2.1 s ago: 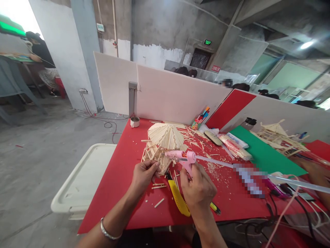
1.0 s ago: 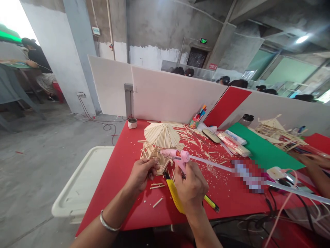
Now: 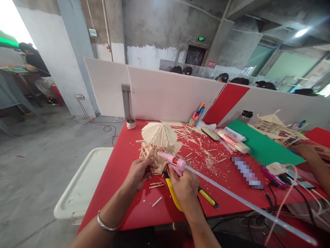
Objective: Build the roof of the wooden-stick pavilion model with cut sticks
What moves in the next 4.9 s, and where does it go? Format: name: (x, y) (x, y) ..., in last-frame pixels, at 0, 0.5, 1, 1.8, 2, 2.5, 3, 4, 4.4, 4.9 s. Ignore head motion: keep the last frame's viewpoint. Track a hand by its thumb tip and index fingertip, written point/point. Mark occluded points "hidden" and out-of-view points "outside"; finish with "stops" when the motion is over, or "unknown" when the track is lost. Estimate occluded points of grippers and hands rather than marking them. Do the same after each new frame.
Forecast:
pink hot glue gun: (174, 162) (173, 161) (173, 159) (177, 160) (192, 163) (222, 176) (217, 174) stops
short wooden stick: (150, 153) (150, 153) (150, 153) (150, 153) (148, 158) (162, 184) (155, 174) (155, 174) (173, 179) (164, 172)
long wooden stick: hidden hidden hidden hidden hidden hidden hidden (190, 139) (188, 183) (166, 182)
left hand: (156, 158)/(154, 166) (156, 159)/(154, 166) (156, 158)/(155, 166) (156, 159)/(154, 165) (153, 164)/(153, 169) (164, 182)/(163, 186) (154, 183)/(157, 187) (161, 184)/(160, 182) (177, 184)/(177, 185) (167, 170)/(167, 172)
right hand: (172, 164)/(177, 155) (172, 164)/(176, 157) (171, 162)/(176, 155) (174, 163)/(177, 161) (187, 168)/(191, 167) (221, 180)/(222, 185) (191, 159)/(190, 158) (188, 144)/(190, 142) (188, 199)/(185, 202) (164, 195)/(165, 201)

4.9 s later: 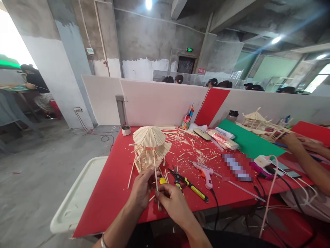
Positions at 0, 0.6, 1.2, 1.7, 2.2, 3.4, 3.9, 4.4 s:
yellow and black cutting pliers: (184, 183) (184, 183) (184, 183) (184, 183) (181, 184) (179, 194) (176, 191) (173, 189)
short wooden stick: (154, 170) (154, 171) (154, 170) (153, 170) (159, 167) (167, 164) (164, 170) (162, 173)
long wooden stick: (156, 179) (154, 183) (154, 185) (154, 186) (155, 190) (162, 171) (160, 175) (158, 176)
left hand: (157, 167)/(158, 170) (157, 165)/(155, 166) (157, 165)/(156, 165) (155, 165)/(156, 164) (160, 171)/(160, 174) (167, 172)/(165, 173) (168, 175)/(167, 176) (167, 179)/(169, 180)
right hand: (154, 190)/(156, 197) (151, 189)/(152, 197) (151, 186)/(151, 196) (150, 186)/(151, 197) (174, 204)/(184, 181) (186, 231)/(172, 195) unknown

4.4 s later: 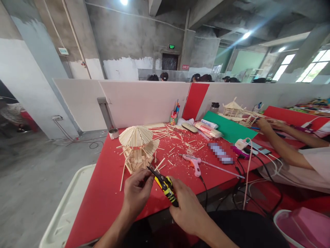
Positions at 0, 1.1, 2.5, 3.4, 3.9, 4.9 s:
pink hot glue gun: (193, 161) (193, 161) (193, 161) (193, 161) (194, 162) (174, 152)
yellow and black cutting pliers: (164, 185) (174, 181) stops
short wooden stick: (150, 172) (156, 173) (173, 158) (164, 185) (153, 168) (148, 160)
left hand: (155, 176)/(157, 176) (157, 173)/(160, 175) (166, 166)/(172, 157) (169, 184)/(167, 193) (156, 172)/(155, 175) (146, 163)/(142, 164)
right hand: (175, 205)/(168, 178) (182, 199)/(173, 182) (178, 128)/(179, 126) (166, 180)/(164, 181) (198, 171)/(199, 169) (173, 162)/(176, 164)

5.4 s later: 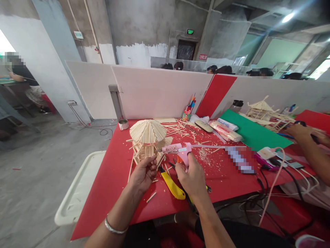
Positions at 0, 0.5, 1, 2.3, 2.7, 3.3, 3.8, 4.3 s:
pink hot glue gun: (179, 151) (177, 151) (174, 145) (173, 147) stops
left hand: (154, 157)/(154, 158) (154, 156)/(155, 156) (158, 163)/(154, 166) (157, 161)/(153, 165) (158, 161)/(155, 165) (158, 159)/(155, 162) (155, 159)/(154, 160) (149, 158)/(150, 159)
right hand: (180, 163)/(181, 160) (176, 160)/(182, 154) (175, 153)/(180, 149) (176, 154)/(178, 149) (177, 158)/(178, 154) (179, 159)/(180, 154) (177, 157)/(180, 152) (176, 157)/(179, 151)

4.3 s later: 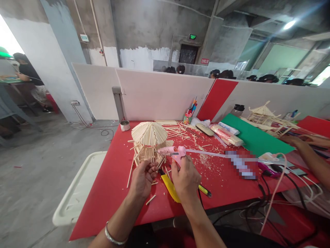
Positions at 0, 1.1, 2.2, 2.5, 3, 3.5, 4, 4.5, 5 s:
pink hot glue gun: (174, 152) (174, 151) (174, 150) (174, 150) (175, 152) (182, 158) (173, 148) (169, 148) (168, 148)
right hand: (177, 159)/(180, 154) (176, 158)/(181, 153) (176, 158)/(180, 152) (176, 158)/(180, 153) (176, 159)/(180, 156) (178, 163)/(184, 166) (174, 155)/(178, 152) (174, 155)/(175, 149) (175, 156)/(174, 149)

